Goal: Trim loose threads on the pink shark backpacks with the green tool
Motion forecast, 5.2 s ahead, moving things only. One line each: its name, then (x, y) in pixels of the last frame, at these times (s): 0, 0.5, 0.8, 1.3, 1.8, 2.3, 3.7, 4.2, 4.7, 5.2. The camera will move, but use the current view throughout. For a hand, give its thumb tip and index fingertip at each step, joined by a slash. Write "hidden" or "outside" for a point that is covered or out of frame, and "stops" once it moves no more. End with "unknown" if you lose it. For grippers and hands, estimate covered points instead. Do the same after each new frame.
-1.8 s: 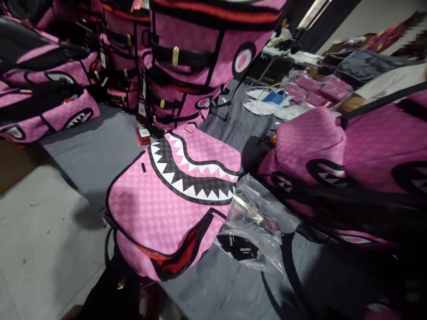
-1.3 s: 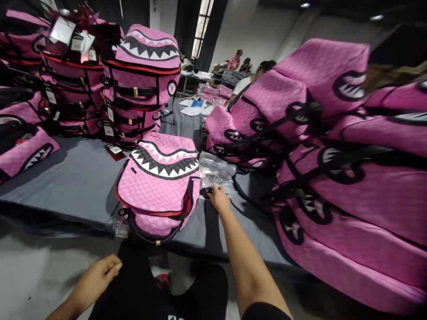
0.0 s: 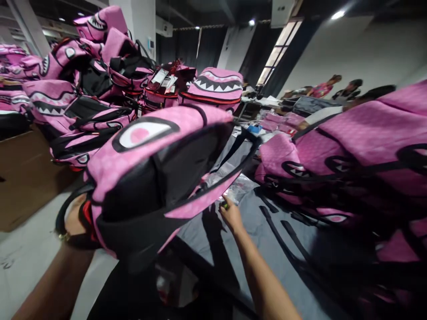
pink shark backpack: hidden (186, 231) (188, 231) (191, 236) (191, 231) (190, 221) (192, 211) stops
green pen-shaped tool: (225, 205) (264, 235) (214, 236) (239, 261) (236, 267) (246, 247) hidden hidden (241, 243) (240, 240)
right hand: (217, 202)/(219, 195) (249, 222)/(250, 223) (205, 222)/(209, 208) (234, 259)/(242, 250) (230, 259)/(237, 251) (235, 237)/(236, 240) unknown

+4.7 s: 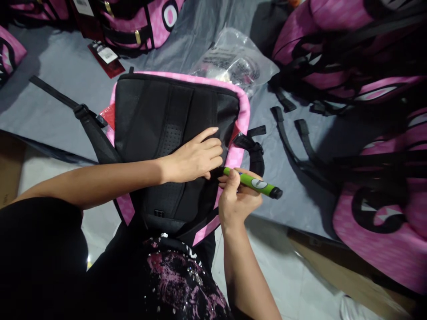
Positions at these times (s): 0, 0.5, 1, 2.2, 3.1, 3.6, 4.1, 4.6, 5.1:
pink shark backpack: (175, 151) (174, 152) (181, 165) (215, 229) (209, 215) (205, 207) (204, 203) (202, 197) (203, 197)
green pen-shaped tool: (251, 181) (251, 179) (257, 195) (245, 243) (244, 204) (231, 194) stops
left hand: (213, 172)/(214, 161) (212, 171)/(214, 160) (205, 166)/(211, 151) (220, 180)/(268, 140) (214, 161)/(248, 139) (213, 157)/(244, 138) (214, 154)/(241, 140) (220, 158)/(243, 142) (217, 152)/(237, 138)
right hand: (230, 172)/(231, 171) (229, 170)/(229, 171) (235, 183)/(241, 176) (223, 228)/(229, 222) (229, 200)/(222, 189) (220, 191)/(217, 181) (216, 190)/(218, 183) stops

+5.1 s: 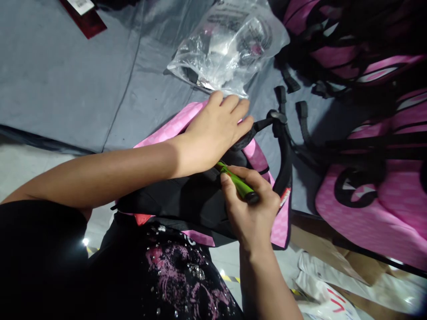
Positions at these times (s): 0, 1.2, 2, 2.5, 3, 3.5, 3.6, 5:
pink shark backpack: (207, 185) (208, 186) (217, 220) (213, 216) (191, 212) (191, 209) (191, 208) (187, 202)
green pen-shaped tool: (237, 182) (236, 181) (184, 203) (184, 195) (157, 185) (158, 181) stops
left hand: (225, 136)/(247, 120) (222, 142)/(255, 120) (144, 178)/(175, 123) (137, 161)/(145, 107) (133, 149)/(147, 107) (135, 147)/(149, 107) stops
right hand: (223, 176)/(226, 171) (224, 174)/(226, 171) (175, 203)/(174, 196) (169, 194)/(169, 186) (145, 184)/(146, 176) (150, 181)/(144, 173) stops

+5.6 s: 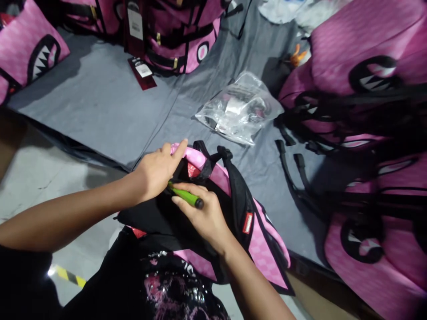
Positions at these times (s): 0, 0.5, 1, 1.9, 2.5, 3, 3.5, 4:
pink shark backpack: (207, 222) (204, 216) (203, 209) (195, 233) (194, 236) (200, 215) (189, 181) (189, 216)
green pen-shaped tool: (185, 196) (227, 140) (231, 153) (255, 223) (238, 209) (183, 192) (171, 181) hidden
black card with pink bear charm: hidden hidden hidden (224, 189) (207, 188) hidden hidden hidden
left hand: (169, 169)/(184, 143) (166, 168)/(184, 144) (166, 167)/(184, 144) (207, 175)/(210, 154) (166, 192)/(157, 158) (164, 194)/(155, 161) (164, 198)/(158, 160) (155, 184)/(150, 164)
right hand: (176, 201)/(174, 191) (225, 144)/(223, 136) unknown

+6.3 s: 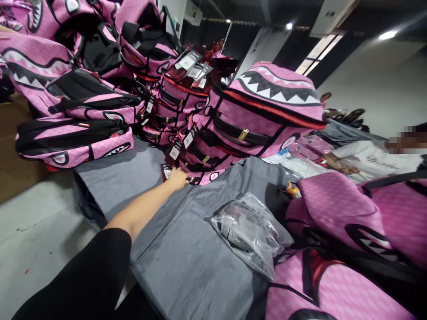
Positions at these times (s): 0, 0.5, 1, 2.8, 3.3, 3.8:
green pen-shaped tool: hidden hidden (170, 293) hidden hidden outside
stack of pink shark backpacks: (210, 156) (161, 256) outside hidden hidden (95, 209)
left hand: (190, 182)/(188, 176) (126, 243)/(124, 236) unknown

